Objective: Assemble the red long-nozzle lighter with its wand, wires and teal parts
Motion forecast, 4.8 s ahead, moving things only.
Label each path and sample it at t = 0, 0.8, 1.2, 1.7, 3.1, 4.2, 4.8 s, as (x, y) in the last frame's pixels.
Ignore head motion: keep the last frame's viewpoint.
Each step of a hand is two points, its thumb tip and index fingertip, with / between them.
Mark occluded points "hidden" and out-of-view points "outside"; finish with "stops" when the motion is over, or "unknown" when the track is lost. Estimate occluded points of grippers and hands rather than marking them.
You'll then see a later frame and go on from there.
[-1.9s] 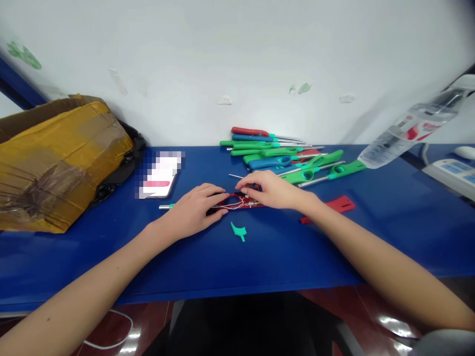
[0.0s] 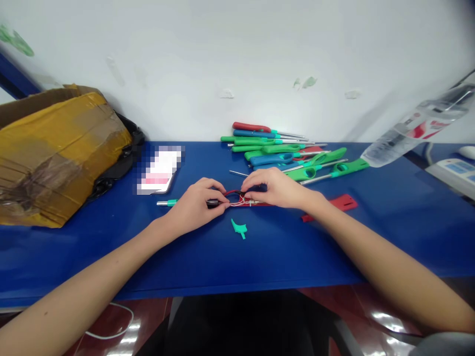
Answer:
left hand: (228, 204)/(229, 205) (228, 204)/(228, 206) (227, 204)/(228, 206) (227, 204)/(228, 206) (228, 205)/(228, 208) (229, 207)/(229, 207) (236, 209)/(244, 200)
right hand: (248, 195)/(242, 196) (248, 195)/(241, 199) (253, 183)/(245, 188) (248, 196)/(245, 201) (247, 196)/(242, 196) (263, 207)/(255, 200) (262, 205)/(253, 204)

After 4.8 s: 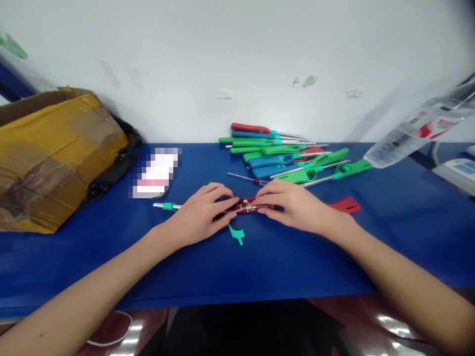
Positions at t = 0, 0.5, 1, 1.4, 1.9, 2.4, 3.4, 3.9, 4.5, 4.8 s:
left hand: (234, 214)/(242, 204) (234, 214)/(244, 206) (233, 217)/(241, 198) (226, 208)/(230, 200) (233, 215)/(235, 200) (233, 213)/(234, 194) (227, 213)/(225, 215) (226, 208)/(223, 211) stops
right hand: (261, 209)/(251, 208) (260, 210)/(251, 208) (256, 217)/(247, 213) (251, 214)/(243, 209) (249, 203)/(245, 204) (248, 202)/(245, 207) (246, 202)/(245, 206) (248, 200)/(245, 203) (254, 194)/(246, 195) (253, 196)/(247, 200)

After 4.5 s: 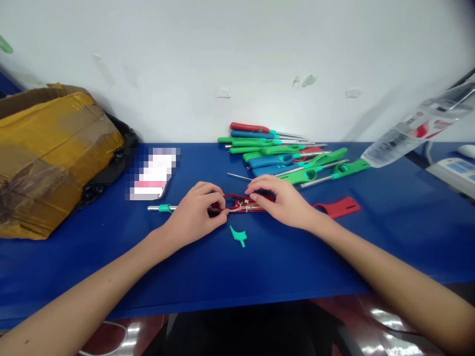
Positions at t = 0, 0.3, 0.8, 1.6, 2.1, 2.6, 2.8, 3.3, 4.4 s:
left hand: (227, 210)/(223, 212) (227, 209)/(223, 212) (228, 207)/(235, 196) (230, 208)/(235, 196) (233, 201)/(236, 200) (233, 201)/(236, 205) (234, 201)/(235, 204) (234, 199)/(241, 199) (235, 196)/(240, 197)
right hand: (254, 195)/(247, 196) (254, 197)/(248, 201) (253, 201)/(246, 200) (261, 198)/(251, 199) (253, 214)/(249, 206) stops

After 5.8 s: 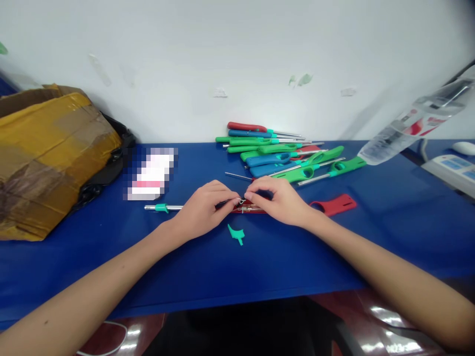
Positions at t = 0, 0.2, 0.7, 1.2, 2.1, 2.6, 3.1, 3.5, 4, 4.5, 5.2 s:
left hand: (238, 201)/(242, 204) (237, 199)/(240, 205) (238, 200)/(241, 206) (242, 208)/(242, 205) (239, 209)/(240, 207) (239, 210)/(239, 208) (239, 204)/(240, 207) (241, 205)/(250, 198) (239, 207)/(247, 204) (240, 209)/(244, 197) (238, 205)/(239, 206)
right hand: (247, 195)/(247, 201) (248, 195)/(241, 196) (248, 197)/(244, 203) (247, 199)/(245, 205) (247, 204)/(246, 207) stops

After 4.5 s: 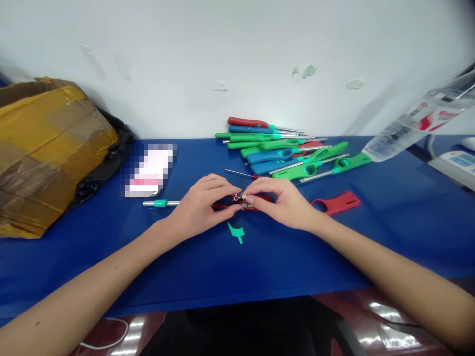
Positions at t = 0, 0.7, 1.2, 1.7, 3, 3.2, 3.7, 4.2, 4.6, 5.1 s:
left hand: (240, 206)/(244, 195) (238, 203)/(239, 204) (238, 203)/(242, 205) (237, 202)/(240, 202) (235, 202)/(236, 202) (236, 203)/(237, 203) (236, 204)/(237, 204) (235, 203)/(236, 203) (234, 202)/(232, 203) (233, 200)/(231, 198)
right hand: (247, 199)/(241, 202) (246, 201)/(243, 206) (247, 200)/(242, 205) (250, 198)/(246, 203) (253, 193)/(248, 195) (253, 194)/(247, 195) (251, 197)/(247, 197) (252, 193)/(247, 195) (254, 196)/(251, 198) (258, 193)/(262, 204)

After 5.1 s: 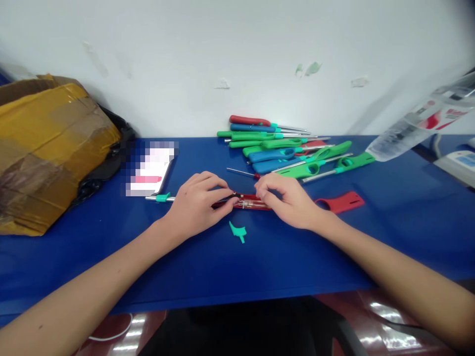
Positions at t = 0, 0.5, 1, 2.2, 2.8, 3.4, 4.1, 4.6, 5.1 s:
left hand: (235, 199)/(233, 198) (234, 203)/(240, 199) (233, 200)/(239, 197) (235, 211)/(243, 207) (235, 212)/(245, 201) (236, 209)/(244, 203) stops
right hand: (261, 192)/(265, 203) (254, 197)/(255, 205) (253, 207)/(248, 207) (250, 211)/(243, 213) (250, 211)/(242, 214) (252, 201)/(243, 200) (251, 198)/(242, 199) (248, 203)/(244, 202) (246, 202)/(243, 202)

